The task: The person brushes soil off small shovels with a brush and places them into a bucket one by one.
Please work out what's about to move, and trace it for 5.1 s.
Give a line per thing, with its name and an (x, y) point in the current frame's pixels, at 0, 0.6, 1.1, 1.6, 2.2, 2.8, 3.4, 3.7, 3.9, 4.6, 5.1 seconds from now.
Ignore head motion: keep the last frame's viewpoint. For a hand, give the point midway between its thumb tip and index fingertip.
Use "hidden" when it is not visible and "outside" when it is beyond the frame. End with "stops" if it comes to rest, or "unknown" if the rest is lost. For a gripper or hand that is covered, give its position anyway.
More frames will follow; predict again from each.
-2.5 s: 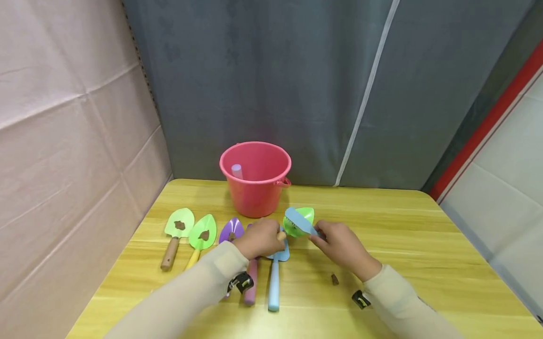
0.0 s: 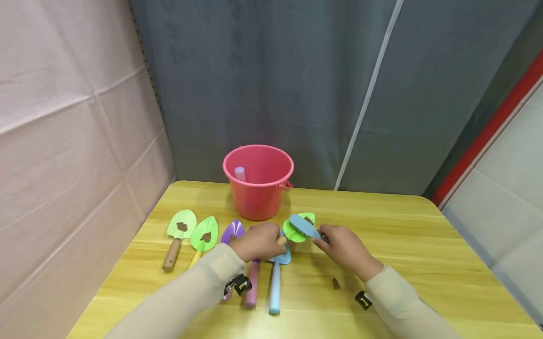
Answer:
blue cleaning brush: (308, 229) (314, 226) (322, 221) (331, 221) (301, 228) (317, 221) (310, 222) (300, 231) (305, 227) (327, 218) (333, 221)
right hand: (317, 244) (323, 241) (330, 236) (339, 235) (312, 244) (326, 236) (320, 238) (311, 247) (315, 244) (335, 232) (340, 235)

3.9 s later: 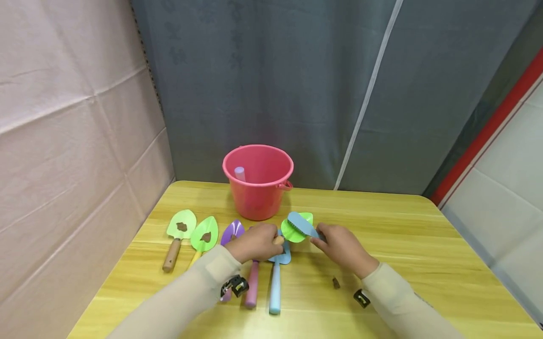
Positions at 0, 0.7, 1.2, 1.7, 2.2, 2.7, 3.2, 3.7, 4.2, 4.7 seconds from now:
blue cleaning brush: (305, 227) (327, 218) (333, 220) (331, 219) (328, 215) (306, 218) (299, 225) (300, 223) (302, 223) (305, 221)
green shovel with wooden handle: (288, 234) (285, 234) (284, 228) (284, 223) (285, 226) stops
left hand: (276, 251) (272, 248) (276, 240) (272, 237) (276, 242) stops
right hand: (315, 243) (335, 232) (340, 234) (340, 233) (336, 230) (315, 235) (309, 241) (310, 240) (313, 239) (315, 237)

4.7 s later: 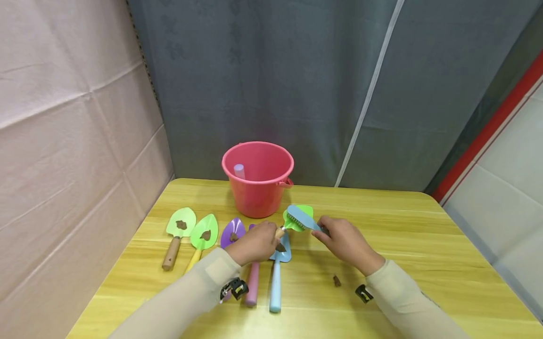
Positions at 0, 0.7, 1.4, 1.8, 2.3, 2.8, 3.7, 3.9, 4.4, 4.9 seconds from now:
blue cleaning brush: (305, 219) (310, 219) (316, 215) (323, 215) (313, 212) (304, 220) (300, 219) (296, 224) (310, 218) (310, 215)
right hand: (316, 236) (319, 234) (325, 232) (333, 228) (322, 229) (314, 237) (312, 236) (308, 241) (319, 233) (319, 232)

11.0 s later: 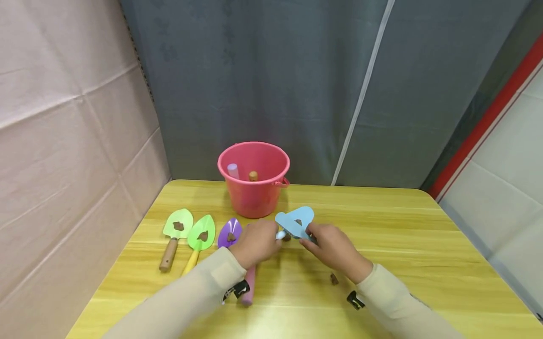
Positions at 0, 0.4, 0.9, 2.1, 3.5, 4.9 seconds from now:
blue cleaning brush: (294, 228) (299, 226) (312, 220) (298, 224) (296, 227) (321, 215)
left hand: (274, 244) (274, 243) (269, 245) (273, 243) (269, 244) (263, 244)
right hand: (306, 244) (309, 243) (319, 236) (308, 242) (309, 241) (330, 230)

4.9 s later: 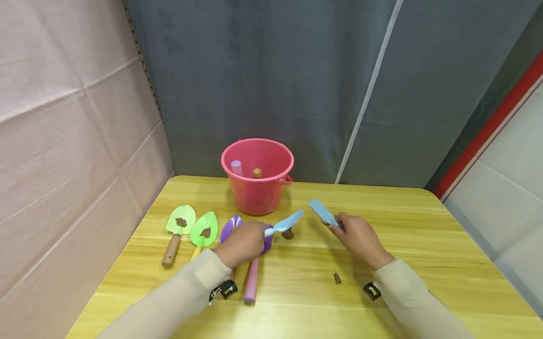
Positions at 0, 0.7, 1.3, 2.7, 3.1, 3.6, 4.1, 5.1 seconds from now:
blue cleaning brush: (325, 214) (325, 213) (321, 212) (297, 219) (299, 219) (313, 214) (319, 206) (314, 214)
right hand: (334, 229) (333, 228) (329, 227) (308, 236) (311, 232) (321, 229) (325, 223) (321, 229)

